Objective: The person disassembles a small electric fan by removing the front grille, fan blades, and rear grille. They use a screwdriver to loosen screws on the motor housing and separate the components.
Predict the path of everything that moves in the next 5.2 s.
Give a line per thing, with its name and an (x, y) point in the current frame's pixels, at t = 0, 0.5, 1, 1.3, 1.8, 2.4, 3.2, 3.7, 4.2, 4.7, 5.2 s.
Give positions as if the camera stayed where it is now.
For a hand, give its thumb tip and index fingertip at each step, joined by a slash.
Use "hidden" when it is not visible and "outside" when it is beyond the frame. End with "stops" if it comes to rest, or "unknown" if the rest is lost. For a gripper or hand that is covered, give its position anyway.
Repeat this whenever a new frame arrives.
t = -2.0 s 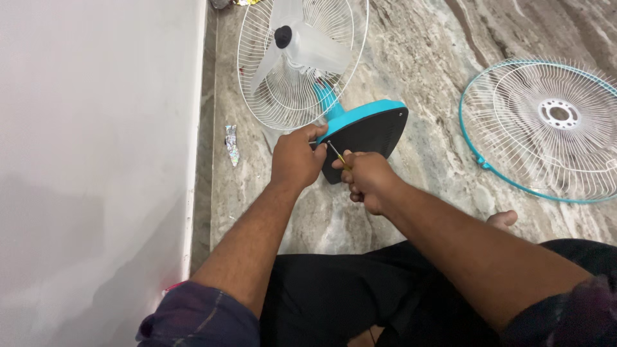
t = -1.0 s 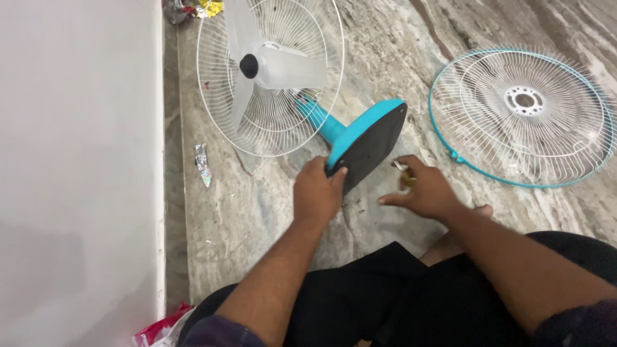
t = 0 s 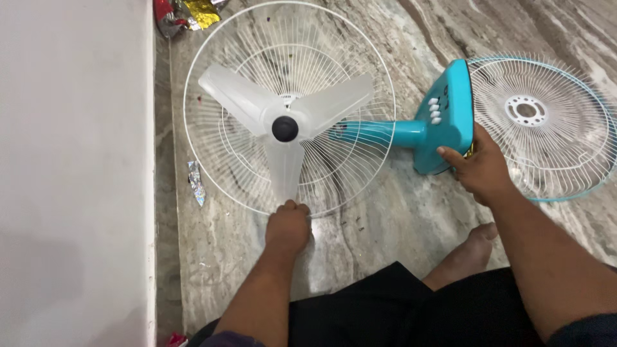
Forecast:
teal fan body with base and motor: (415, 134) (415, 131) (418, 127) (424, 125) (424, 149) (432, 147) (442, 149) (436, 148) (431, 146) (413, 144) (419, 154)
white wire rear grille: (288, 114) (287, 114) (290, 113) (295, 130) (289, 153) (300, 171) (319, 204) (316, 204) (310, 198) (300, 197) (299, 202)
translucent three-blade fan rotor: (284, 123) (285, 124) (289, 115) (295, 122) (286, 141) (300, 158) (325, 193) (325, 195) (313, 182) (301, 180) (302, 183)
round black blade cap: (284, 128) (284, 128) (289, 116) (294, 118) (286, 136) (301, 151) (326, 189) (326, 191) (313, 177) (300, 173) (302, 176)
yellow-handled screwdriver: (467, 153) (439, 217) (415, 206) (412, 212) (423, 217) (423, 217) (423, 217) (423, 217) (423, 217) (423, 217) (422, 208)
left hand: (302, 222)/(305, 216) (297, 216)/(298, 208) (306, 221)/(305, 218) (306, 234)/(304, 228) (279, 265)/(285, 237) (154, 203)/(214, 201) (218, 189)/(245, 196) (214, 193)/(235, 193) (194, 197)/(210, 196) (221, 202)/(172, 178) (227, 217)/(178, 192)
right hand: (440, 152)/(455, 128) (420, 181)/(436, 196) (432, 218)/(416, 207) (424, 216)/(415, 203) (458, 140)/(490, 99) (463, 142)/(479, 123) (481, 95)/(500, 81) (481, 114)/(485, 96) (475, 124)/(489, 105) (427, 148)/(430, 149) (417, 229)/(419, 217)

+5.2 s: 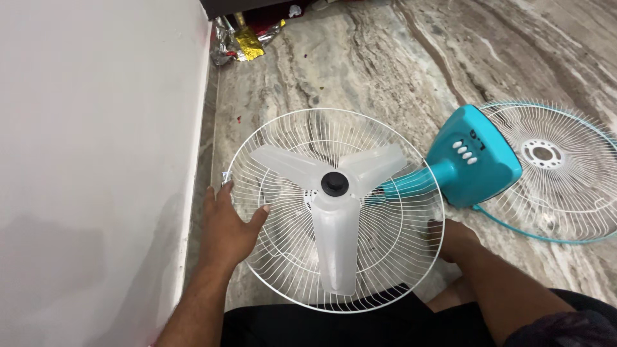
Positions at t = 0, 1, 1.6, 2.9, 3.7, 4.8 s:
white wire rear grille: (332, 204) (331, 220) stops
translucent three-blade fan rotor: (335, 189) (334, 208) (326, 197) (331, 209) (333, 208) (334, 214)
round black blade cap: (335, 183) (334, 203) (325, 192) (330, 200) (332, 200) (335, 204)
yellow-handled screwdriver: (444, 223) (443, 209) (358, 238) (345, 162) stops
left hand: (266, 210)/(226, 184) (232, 233)/(225, 206) (346, 251)/(344, 239) (315, 196)/(326, 204) stops
right hand: (434, 251)/(436, 240) (434, 237)/(445, 235) (371, 247)/(361, 235) (334, 214)/(337, 194) (333, 203)/(359, 198) (333, 213)/(351, 202)

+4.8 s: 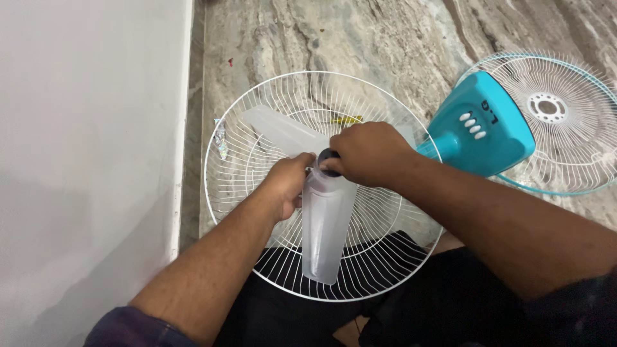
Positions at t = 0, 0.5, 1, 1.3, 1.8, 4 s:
translucent three-blade fan rotor: (329, 173) (329, 168) (332, 165) (332, 165) (332, 165) outside
left hand: (311, 155)/(320, 161) (313, 151)/(322, 158) (313, 151)/(321, 156) (314, 153)/(322, 158) (313, 150)/(322, 157) (257, 116)/(258, 116)
right hand: (327, 171)/(347, 160) (331, 155)/(361, 158) (325, 176)/(319, 139) (333, 155)/(355, 143) (342, 175)/(334, 150) unknown

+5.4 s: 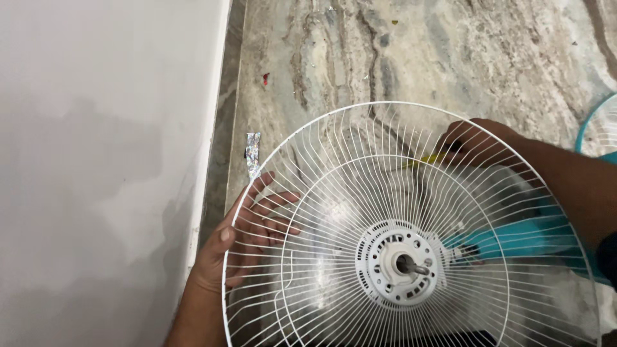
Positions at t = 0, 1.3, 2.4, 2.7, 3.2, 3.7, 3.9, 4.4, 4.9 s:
white wire rear grille: (401, 262) (370, 271) (377, 284) (369, 258) (370, 258) (363, 267) stops
round black blade cap: (453, 147) (549, 265) (486, 324) stops
yellow-handled screwdriver: (424, 160) (532, 232) outside stops
white plastic grille lock nut: (402, 264) (402, 264) (383, 279) (380, 274) (381, 270) (385, 271) (382, 273) (374, 271) (382, 267)
left hand: (229, 230)/(272, 175) (233, 287)/(238, 249) (369, 291)/(377, 247) (371, 289)/(382, 247) (391, 291)/(371, 246) (399, 280)/(361, 267) (391, 286)/(356, 269) (361, 284)/(378, 245) (396, 281)/(359, 247)
right hand: (447, 156)/(442, 148) (547, 244)/(533, 250) (508, 269)/(526, 231) (508, 249)/(500, 242) (509, 251)/(503, 251) (507, 267)/(510, 256) (511, 271)/(517, 249) (504, 268)/(517, 201) (502, 265)/(512, 199)

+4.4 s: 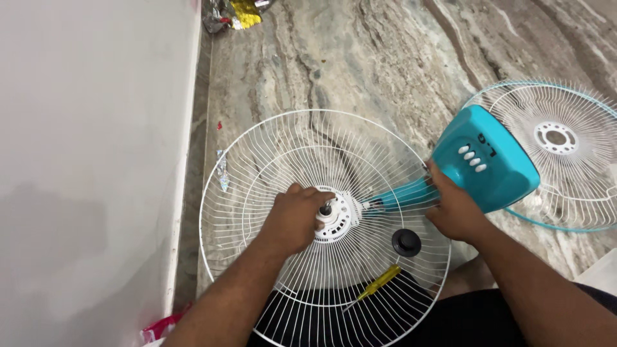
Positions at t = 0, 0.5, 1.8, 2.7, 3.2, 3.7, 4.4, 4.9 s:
left hand: (321, 228)/(331, 198) (346, 222)/(318, 203) (345, 226)/(323, 211) (348, 229)/(322, 201) (323, 227)/(326, 192) (344, 226)/(326, 198) (341, 231)/(329, 189) (337, 239)/(318, 197)

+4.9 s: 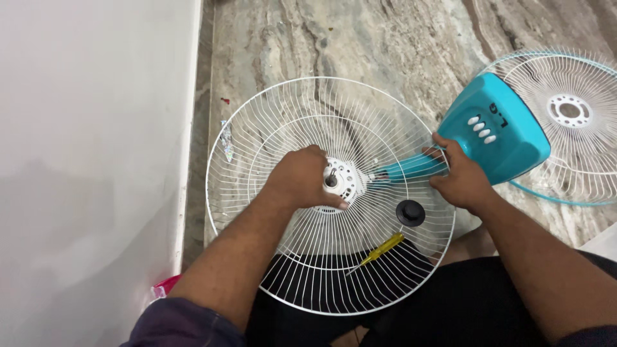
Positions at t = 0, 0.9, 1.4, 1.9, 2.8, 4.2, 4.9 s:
round black blade cap: (411, 213) (411, 213) (411, 213) (411, 213) (411, 213) (411, 213) (412, 195)
yellow-handled screwdriver: (379, 252) (379, 252) (379, 252) (379, 252) (379, 252) (379, 252) (387, 236)
left hand: (338, 210)/(320, 168) (316, 201)/(321, 172) (317, 200)/(327, 167) (316, 198)/(322, 166) (319, 202)/(324, 166) (230, 221)/(237, 191) (226, 217)/(234, 188)
right hand: (433, 182)/(437, 137) (433, 182)/(438, 136) (433, 182)/(438, 136) (433, 181)/(438, 137) (432, 183)/(437, 137) (420, 184)/(423, 143) (413, 210)/(409, 185)

